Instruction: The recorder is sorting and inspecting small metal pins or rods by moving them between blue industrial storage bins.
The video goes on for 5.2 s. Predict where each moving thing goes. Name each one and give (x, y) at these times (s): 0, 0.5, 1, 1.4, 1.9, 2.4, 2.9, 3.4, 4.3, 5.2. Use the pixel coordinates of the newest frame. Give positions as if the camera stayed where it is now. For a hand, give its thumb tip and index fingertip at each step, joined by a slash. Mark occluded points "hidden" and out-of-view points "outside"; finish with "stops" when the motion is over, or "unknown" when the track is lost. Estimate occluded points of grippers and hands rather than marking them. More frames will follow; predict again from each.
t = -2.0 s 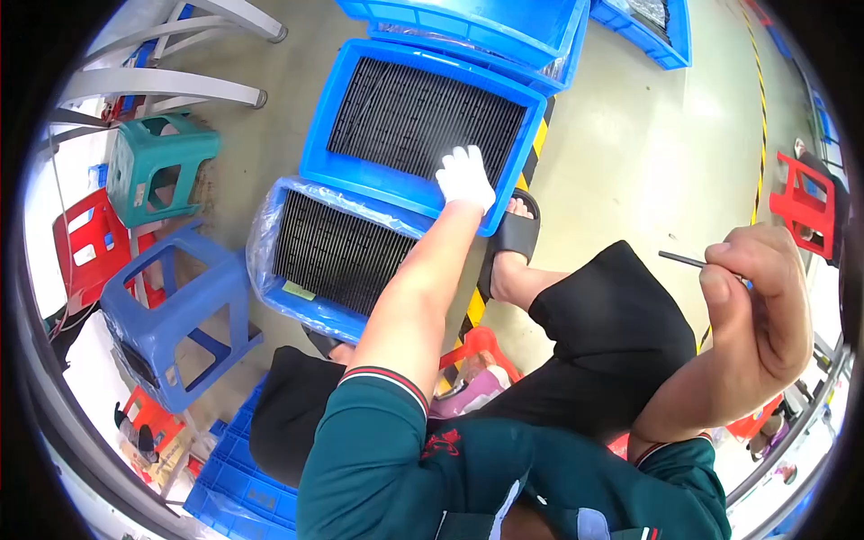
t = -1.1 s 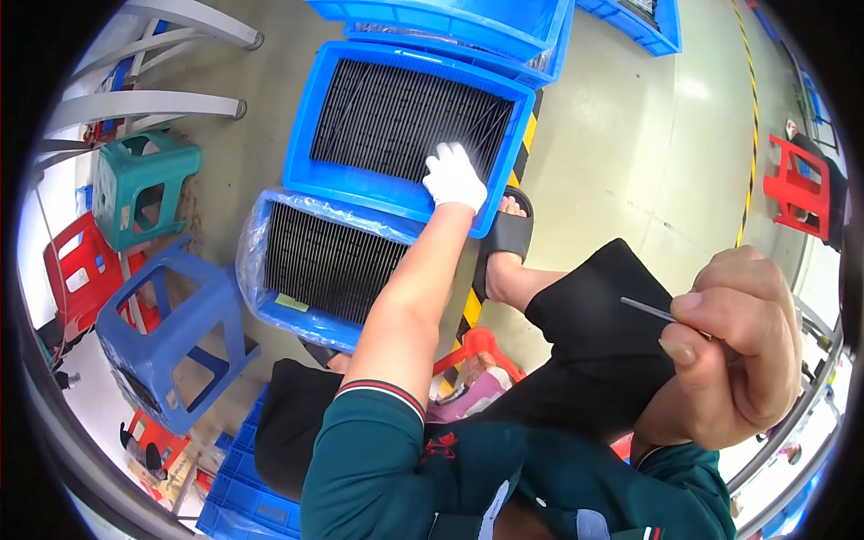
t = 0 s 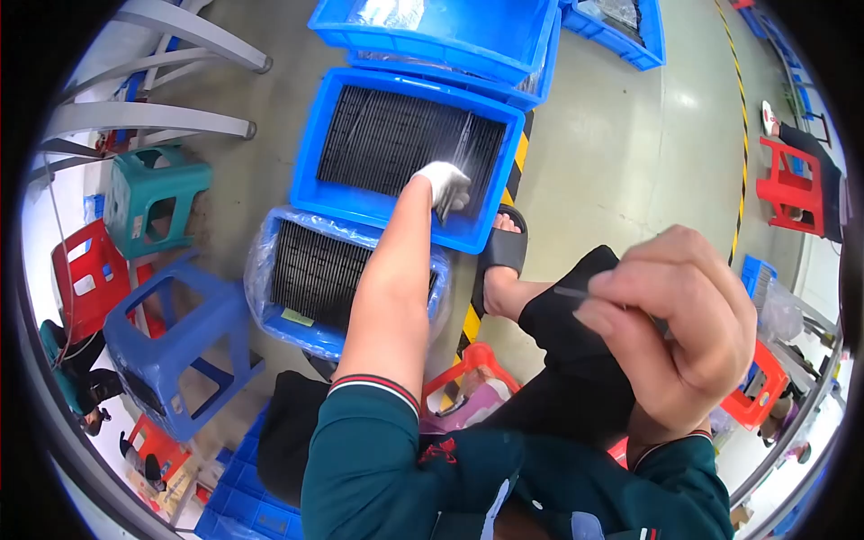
thin metal pin tool: (581, 293) (404, 209) (325, 449) (246, 379) (225, 346) (231, 361) (234, 369) (225, 376) (263, 440) (271, 436)
bundle of dark metal rods: (456, 169) (413, 312) (395, 472) (333, 477) (218, 405) (222, 406) (224, 406) (229, 400) (227, 425) (231, 415)
left hand: (464, 180)/(464, 186) (445, 347)/(456, 305) (380, 465)/(418, 441) (310, 476)/(318, 446) (187, 404)/(172, 387) (196, 403)/(185, 384) (206, 399)/(190, 382) (207, 394)/(194, 377) (208, 416)/(200, 410) (213, 404)/(210, 398)
right hand: (602, 305)/(618, 286) (418, 188)/(423, 166) (303, 452)/(307, 439) (224, 372)/(229, 363) (216, 334)/(226, 335) (215, 355)/(220, 344) (224, 363)/(229, 357) (214, 369)/(219, 363) (257, 439)/(253, 434) (268, 435)/(266, 429)

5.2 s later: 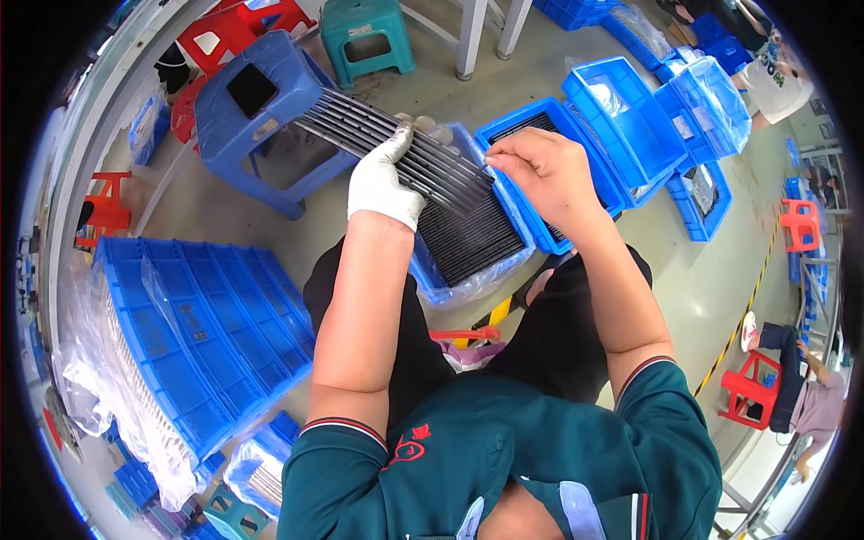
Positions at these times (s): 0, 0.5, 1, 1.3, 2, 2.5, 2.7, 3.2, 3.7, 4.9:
thin metal pin tool: (487, 165) (480, 172) (489, 162) (479, 166) (466, 176) (474, 165) (467, 171) stops
right hand: (493, 160)/(498, 157) (487, 174)/(496, 168) (495, 150)/(500, 146) (488, 162)/(491, 156) (477, 178)/(480, 171) (483, 165)/(487, 159) (479, 169)/(482, 162) (473, 177)/(474, 171) stops

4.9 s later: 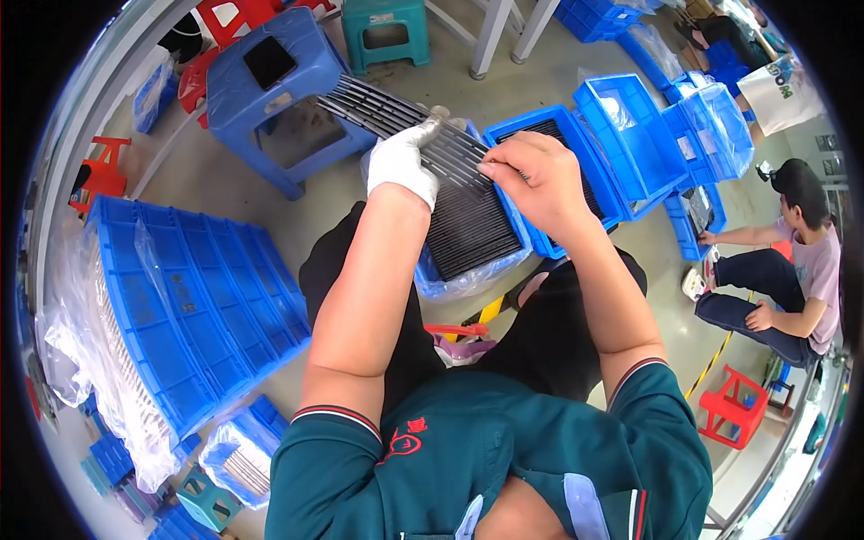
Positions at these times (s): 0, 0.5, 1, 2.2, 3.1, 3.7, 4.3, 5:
thin metal pin tool: (481, 167) (475, 180) (482, 170) (486, 164) (486, 155) (476, 166) (472, 180) (464, 180)
left hand: (435, 121)/(428, 113) (430, 121)/(428, 114) (438, 118)/(441, 111) (432, 122)/(425, 102) (438, 127)/(427, 93) (432, 134)/(426, 85) (431, 119)/(428, 89) (418, 118)/(413, 107)
right hand: (489, 167)/(494, 162) (488, 176)/(493, 170) (494, 166)/(500, 162) (498, 166)/(508, 165) (494, 155)/(502, 151) (488, 165)/(492, 159) (485, 180)/(488, 171) (475, 179)/(483, 174)

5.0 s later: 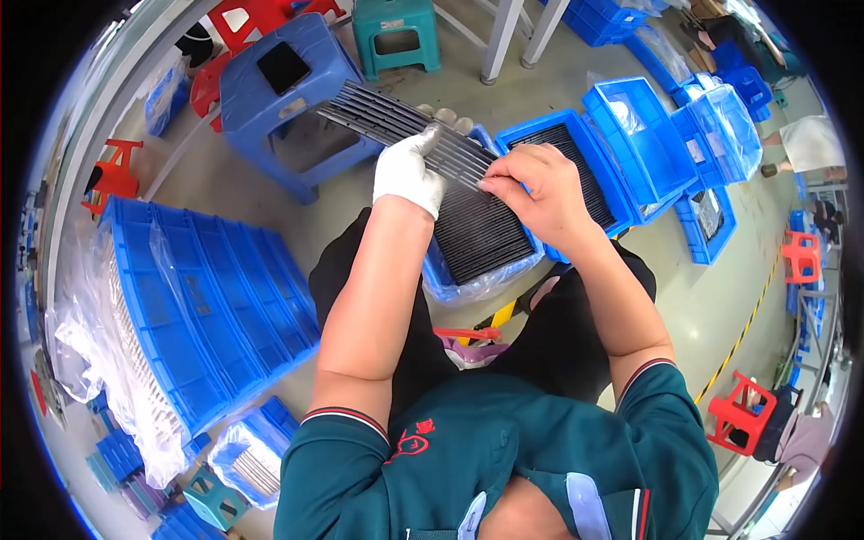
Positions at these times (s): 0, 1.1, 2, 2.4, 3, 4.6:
thin metal pin tool: (479, 185) (524, 145) (605, 173) (605, 168) (596, 174) (682, 227)
bundle of dark metal rods: (409, 135) (436, 142) (447, 183) (437, 172) (440, 164) hidden
left hand: (434, 124)/(428, 114) (451, 131)/(452, 122) (441, 195)/(437, 192) (449, 180)/(447, 176) (444, 171)/(446, 163) (515, 145)/(513, 137)
right hand: (489, 184)/(498, 179) (528, 147)/(535, 141) (609, 181)/(619, 170) (605, 178)/(617, 161) (597, 180)/(609, 167) (686, 232)/(695, 224)

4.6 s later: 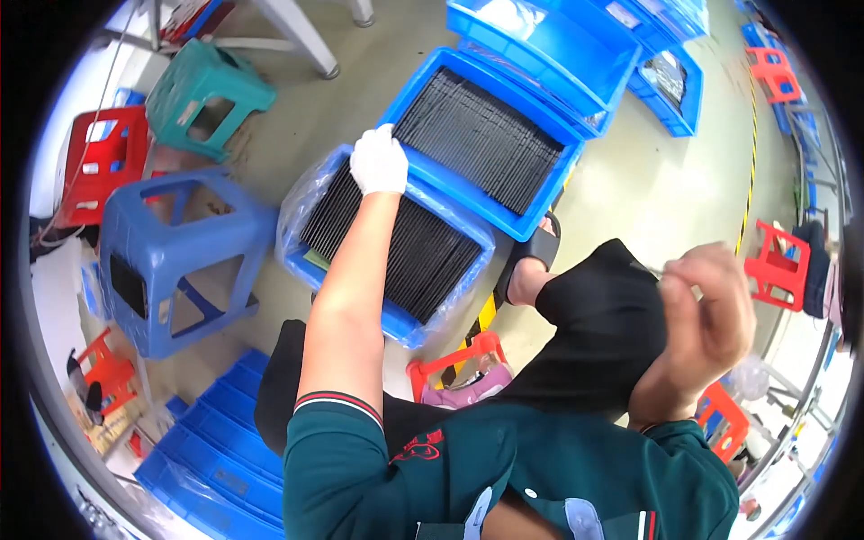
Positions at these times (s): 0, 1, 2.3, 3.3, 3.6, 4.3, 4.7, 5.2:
thin metal pin tool: (649, 270) (638, 314) (474, 253) (346, 270) (326, 291) (338, 332) (332, 336) (329, 335)
bundle of dark metal rods: hidden (488, 144) (340, 318) (239, 348) (244, 341) (254, 317) stops
left hand: (383, 144)/(377, 134) (483, 150)/(473, 146) (313, 307)/(299, 258) (234, 339)/(221, 298) (236, 328)/(228, 293) (249, 298)/(242, 278) (252, 297)/(245, 274) (252, 293)/(245, 282)
right hand: (659, 271)/(674, 264) (638, 330)/(652, 310) (502, 246)/(487, 250) (353, 251)/(338, 242) (345, 290)/(320, 277) (346, 333)/(340, 322) (339, 335)/(333, 321) (335, 336)/(338, 323)

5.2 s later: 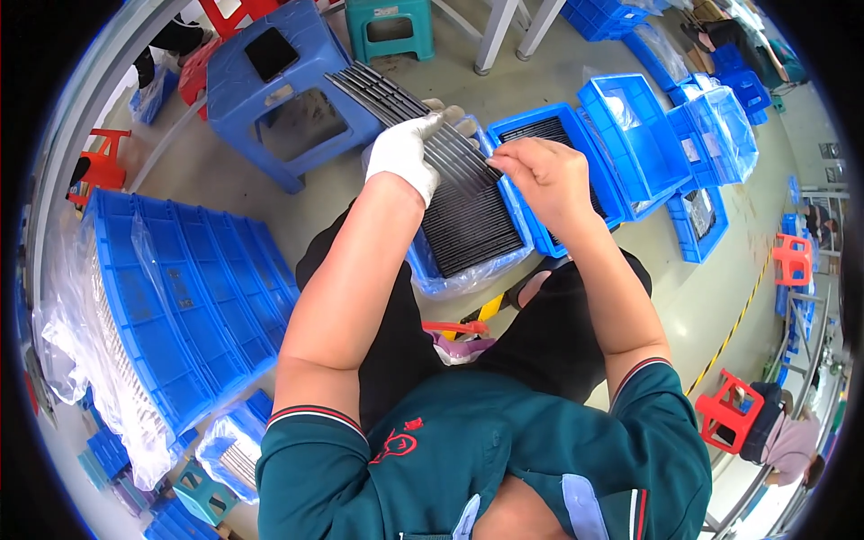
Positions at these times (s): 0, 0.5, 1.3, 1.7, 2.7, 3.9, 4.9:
thin metal pin tool: (489, 161) (491, 161) (484, 159) (481, 164) (482, 158) (472, 168) (489, 148)

